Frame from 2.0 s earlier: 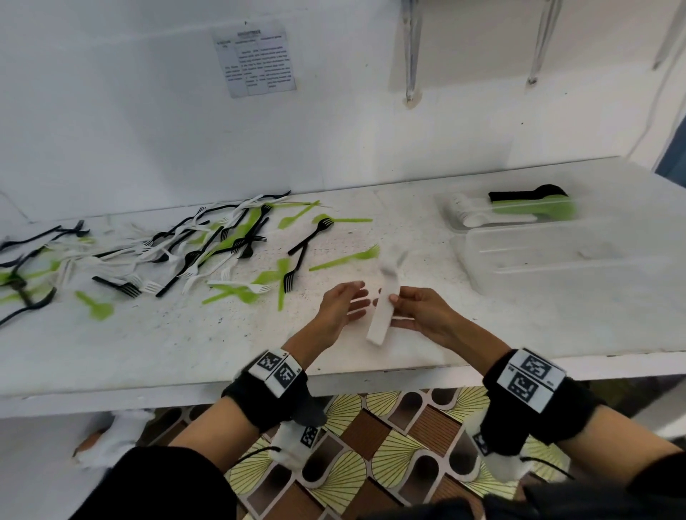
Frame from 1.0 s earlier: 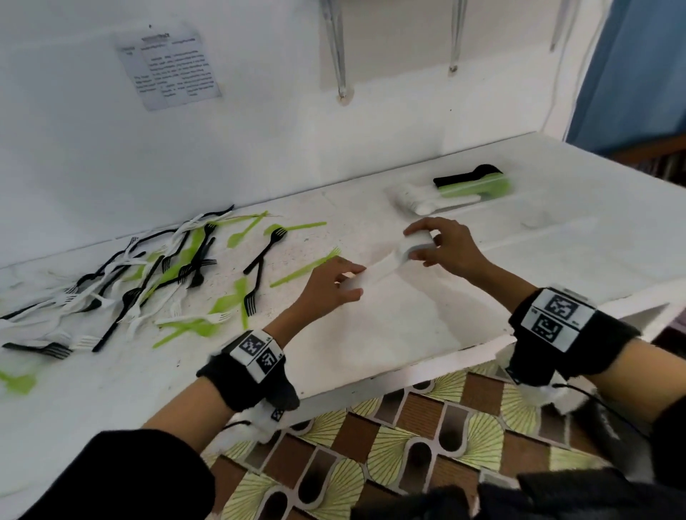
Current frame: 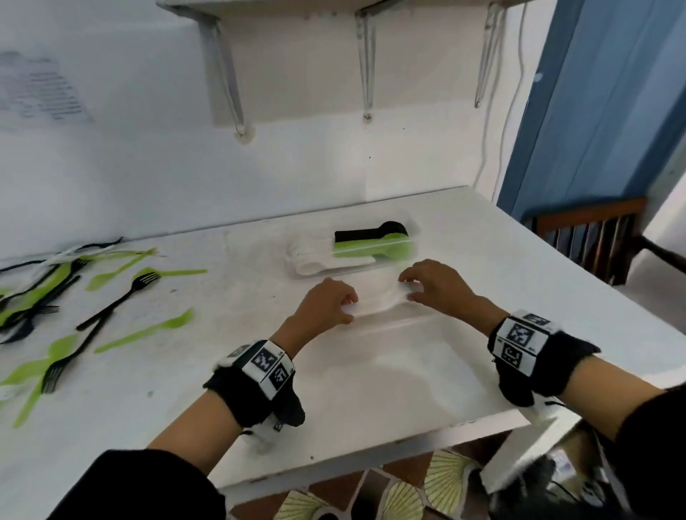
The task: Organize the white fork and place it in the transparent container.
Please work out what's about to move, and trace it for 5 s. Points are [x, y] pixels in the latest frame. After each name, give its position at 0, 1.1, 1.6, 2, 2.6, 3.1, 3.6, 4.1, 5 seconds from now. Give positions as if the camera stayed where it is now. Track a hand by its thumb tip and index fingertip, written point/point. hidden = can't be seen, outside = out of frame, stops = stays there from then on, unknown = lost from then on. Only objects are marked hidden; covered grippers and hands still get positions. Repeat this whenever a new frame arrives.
stack of white plastic forks: [377, 300] [389, 299] [384, 297] [385, 297] [383, 296] [380, 297] [351, 307] [318, 318] hidden
left hand: [352, 319]/[354, 299] [359, 310]/[349, 300] [350, 311]/[347, 302] [350, 311]/[349, 305] [351, 307]/[350, 305] [348, 310]/[346, 307] [276, 297]/[286, 295] [16, 358]/[34, 347] outside
right hand: [408, 297]/[401, 277] [422, 288]/[408, 291] [420, 290]/[409, 293] [419, 289]/[407, 294] [411, 292]/[402, 295] [411, 287]/[399, 291] [308, 273]/[295, 276] [75, 329]/[60, 326] [1, 393]/[10, 377]

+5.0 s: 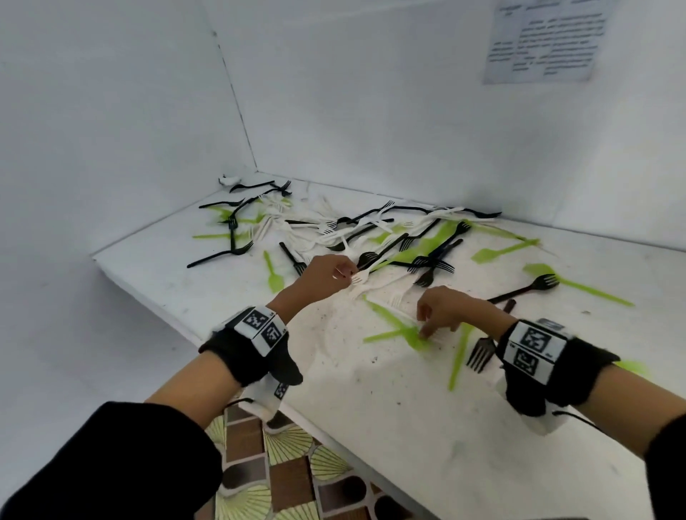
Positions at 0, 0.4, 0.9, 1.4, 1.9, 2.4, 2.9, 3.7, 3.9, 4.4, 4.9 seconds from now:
bunch of white plastic forks: hidden [413, 264] [415, 242] [399, 277] [420, 245] [435, 227] [437, 223] [388, 224] [353, 246] [331, 251] [362, 208]
left hand: [348, 280]/[354, 271] [363, 299]/[364, 282] [361, 217]/[357, 217] [386, 197]/[389, 193] [372, 282]/[379, 265] [381, 278]/[395, 259] [386, 275]/[399, 265] [335, 196]/[331, 192] [314, 195]/[308, 190] [284, 197]/[281, 192] [304, 191]/[301, 185]
right hand: [421, 335]/[421, 321] [431, 264]/[428, 254] [419, 230]/[418, 222] [406, 297]/[398, 279] [408, 241]/[409, 243] [420, 216]/[426, 216] [424, 212]/[424, 218] [380, 222]/[382, 233] [339, 248]/[351, 251] [320, 270]/[328, 268] [358, 184]/[353, 190]

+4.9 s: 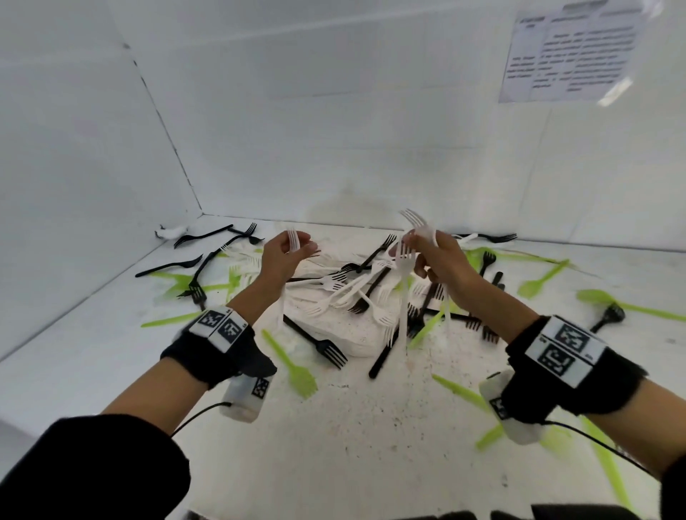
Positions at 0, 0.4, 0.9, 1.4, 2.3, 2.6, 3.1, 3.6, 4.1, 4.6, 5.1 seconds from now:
bunch of white plastic forks: [409, 263] [406, 270] [405, 270] [411, 255] [434, 277] [435, 276] [396, 318] [423, 270] [517, 368] [527, 515] outside
left hand: [315, 246]/[308, 239] [310, 232]/[312, 228] [330, 221]/[336, 235] [374, 297]/[365, 299] [380, 324]/[379, 299] [379, 317]/[383, 299] [361, 246]/[362, 252] [344, 229]/[350, 231] [447, 318]/[456, 334] [463, 403]/[504, 461] [479, 420]/[475, 436]
right hand: [406, 235]/[406, 245] [384, 254]/[387, 264] [390, 253]/[392, 271] [395, 245]/[402, 264] [411, 280]/[434, 287] [411, 283]/[419, 284] [402, 327]/[388, 314] [398, 263]/[394, 253] [501, 326]/[495, 347] [519, 462]/[518, 486] [495, 464]/[503, 501]

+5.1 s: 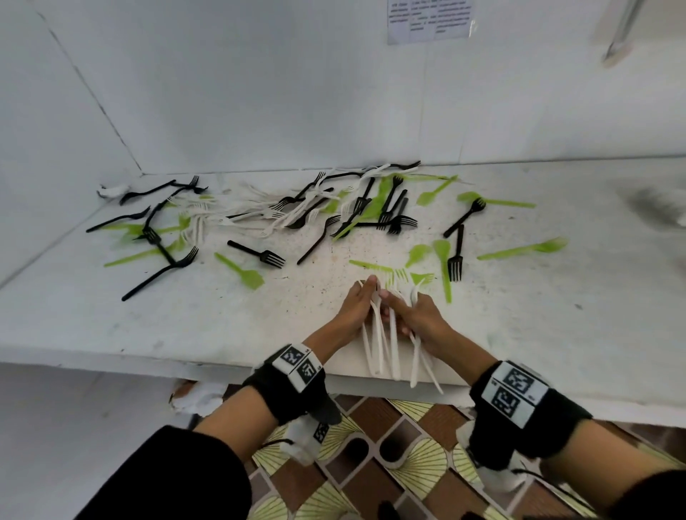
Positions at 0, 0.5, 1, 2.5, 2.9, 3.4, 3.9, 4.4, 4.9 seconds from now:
bunch of white plastic forks: [390, 330] [385, 325] [375, 318] [393, 307] [390, 306] [390, 313] [378, 311] [380, 315] [371, 315]
left hand: [374, 273]/[378, 291] [371, 274]/[383, 288] [357, 279]/[368, 291] [368, 275]/[375, 278] [368, 271]/[381, 284] [355, 252]/[364, 266] [353, 247]/[369, 265] [349, 252]/[358, 263] [351, 261]/[363, 250]
right hand: [379, 290]/[385, 311] [374, 305]/[384, 311] [366, 298]/[374, 299] [380, 277]/[385, 290] [375, 280]/[390, 288] [371, 285]/[382, 282] [361, 280]/[371, 287] [366, 287]/[366, 294] [369, 281]/[379, 290]

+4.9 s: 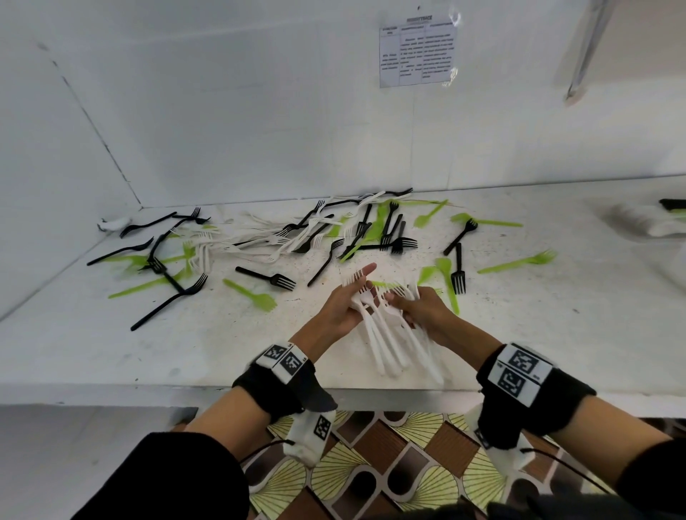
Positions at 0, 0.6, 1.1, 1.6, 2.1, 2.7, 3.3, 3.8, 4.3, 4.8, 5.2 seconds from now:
bunch of white plastic forks: [388, 328] [385, 325] [383, 328] [385, 329] [383, 329] [379, 323] [378, 326] [372, 322] [367, 321] [355, 314] [348, 310]
left hand: [365, 278]/[376, 267] [349, 275]/[365, 275] [369, 285]/[379, 284] [360, 287]/[361, 288] [362, 277]/[376, 289] [345, 277]/[353, 281] [376, 276]/[383, 281] [365, 270]/[371, 282] [356, 274]/[359, 285] [345, 266]/[342, 279] [341, 270]/[337, 274]
right hand: [384, 296]/[395, 303] [377, 295]/[385, 299] [370, 293]/[379, 297] [389, 306]/[376, 298] [376, 296]/[379, 296] [409, 278]/[407, 283] [382, 277]/[379, 284] [380, 266]/[379, 282] [363, 292]/[357, 301] [351, 300]/[353, 302] [347, 316]/[347, 312]

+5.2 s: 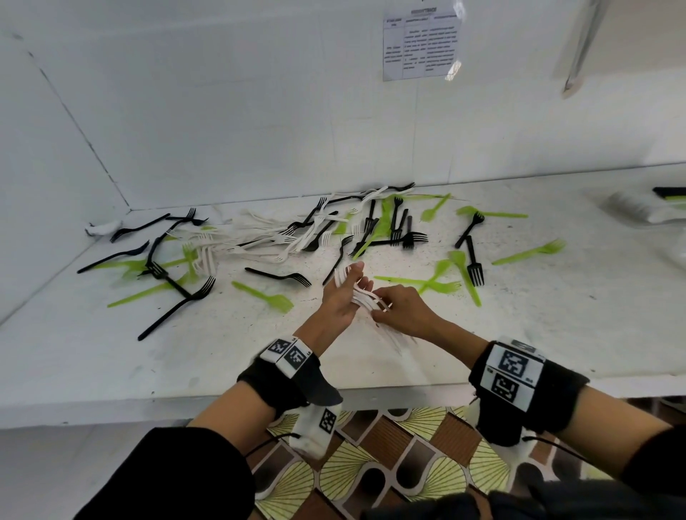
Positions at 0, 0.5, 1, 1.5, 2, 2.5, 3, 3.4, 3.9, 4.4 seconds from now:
bunch of white plastic forks: [373, 307] [373, 316] [370, 315] [368, 316] [400, 298] [521, 301] outside outside outside outside
left hand: [362, 266]/[359, 271] [358, 268]/[356, 277] [354, 269]/[353, 278] [349, 260]/[360, 265] [375, 273]/[374, 266] [493, 274]/[495, 267] outside outside outside outside
right hand: [373, 314]/[371, 309] [368, 323]/[367, 310] [368, 321]/[372, 312] [364, 311]/[364, 316] [398, 302]/[401, 296] [522, 308]/[524, 300] outside outside outside outside

